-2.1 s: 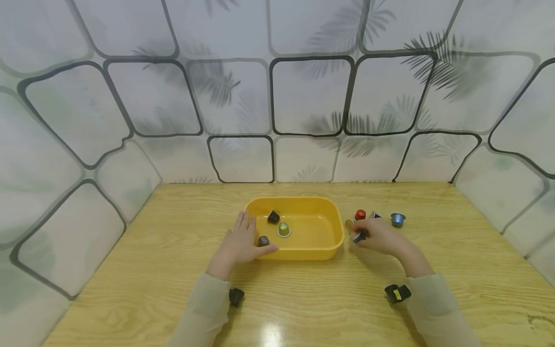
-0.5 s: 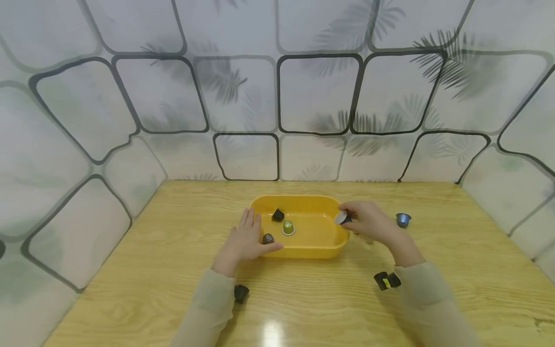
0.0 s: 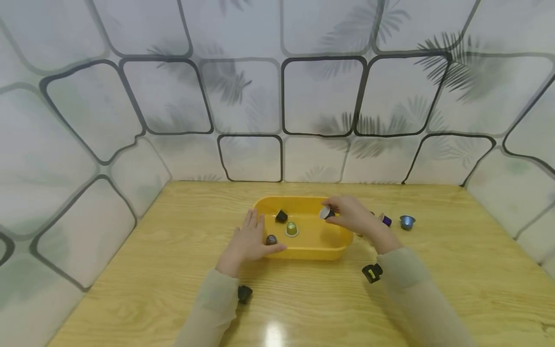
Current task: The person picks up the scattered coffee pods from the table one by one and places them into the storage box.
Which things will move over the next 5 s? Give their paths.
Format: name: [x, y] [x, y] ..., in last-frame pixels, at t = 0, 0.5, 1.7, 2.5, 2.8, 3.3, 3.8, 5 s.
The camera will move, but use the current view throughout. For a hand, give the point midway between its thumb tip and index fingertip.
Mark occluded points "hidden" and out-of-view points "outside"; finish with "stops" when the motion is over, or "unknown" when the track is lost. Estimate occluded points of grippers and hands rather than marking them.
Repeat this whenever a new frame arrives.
blue coffee pod: [327, 212] [314, 211] [303, 219] [304, 223] stops
right hand: [323, 213] [311, 211] [298, 218] [300, 223] [301, 223] [301, 221] [302, 221] [308, 212]

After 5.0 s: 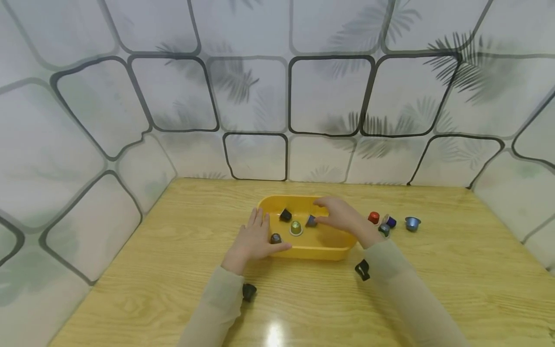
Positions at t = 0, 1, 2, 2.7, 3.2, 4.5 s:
right hand: [313, 211] [341, 209] [366, 222] [370, 230] [372, 233] [373, 245]

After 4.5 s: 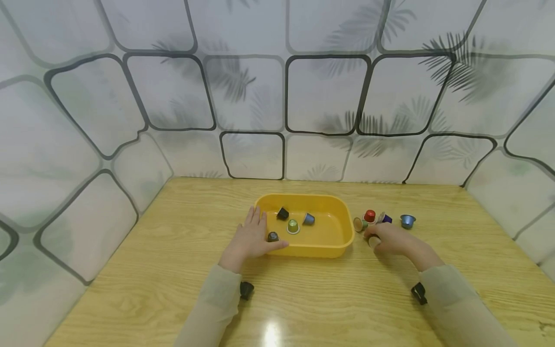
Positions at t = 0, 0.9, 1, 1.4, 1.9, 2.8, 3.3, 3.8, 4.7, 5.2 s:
olive green coffee pod: [375, 241] [376, 229] [377, 228] [377, 223] [356, 216] [308, 210] [288, 215] [275, 218] [273, 222] [273, 226]
right hand: [369, 243] [370, 230] [371, 228] [368, 222] [348, 216] [305, 214] [285, 220] [272, 221] [272, 223] [270, 227]

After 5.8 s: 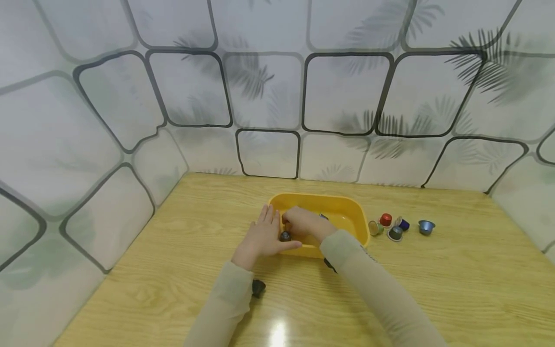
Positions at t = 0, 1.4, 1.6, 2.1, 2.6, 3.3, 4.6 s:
right hand: [286, 229] [286, 224] [286, 224] [287, 223] [286, 223] [290, 214] [350, 211]

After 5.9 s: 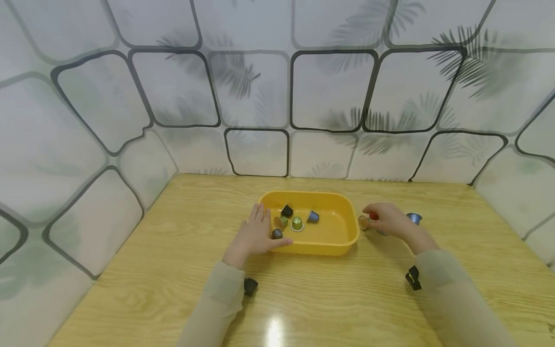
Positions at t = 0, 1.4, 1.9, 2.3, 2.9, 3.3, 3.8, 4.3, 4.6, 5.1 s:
green coffee pod: [365, 223] [364, 225] [364, 225] [365, 224] [370, 216] [374, 208] [370, 206] [355, 207] [345, 208] [326, 211]
right hand: [364, 217] [360, 227] [361, 228] [362, 226] [367, 218] [371, 212] [367, 211] [351, 210] [342, 212] [323, 213]

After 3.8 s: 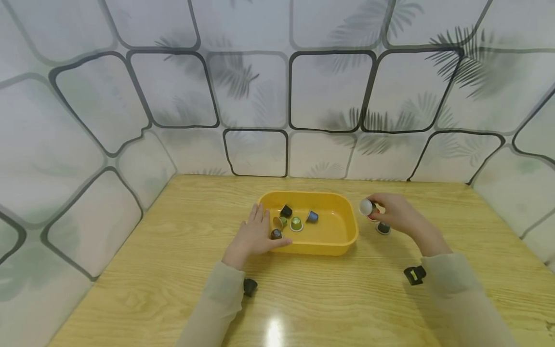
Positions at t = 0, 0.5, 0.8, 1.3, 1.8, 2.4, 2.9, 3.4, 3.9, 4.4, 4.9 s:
green coffee pod: [369, 206] [353, 207] [344, 208] [325, 211] [313, 222] [304, 232] stops
right hand: [365, 211] [350, 210] [341, 212] [322, 213] [312, 226] [302, 236] [303, 239] [303, 239] [304, 236] [309, 224] [324, 220]

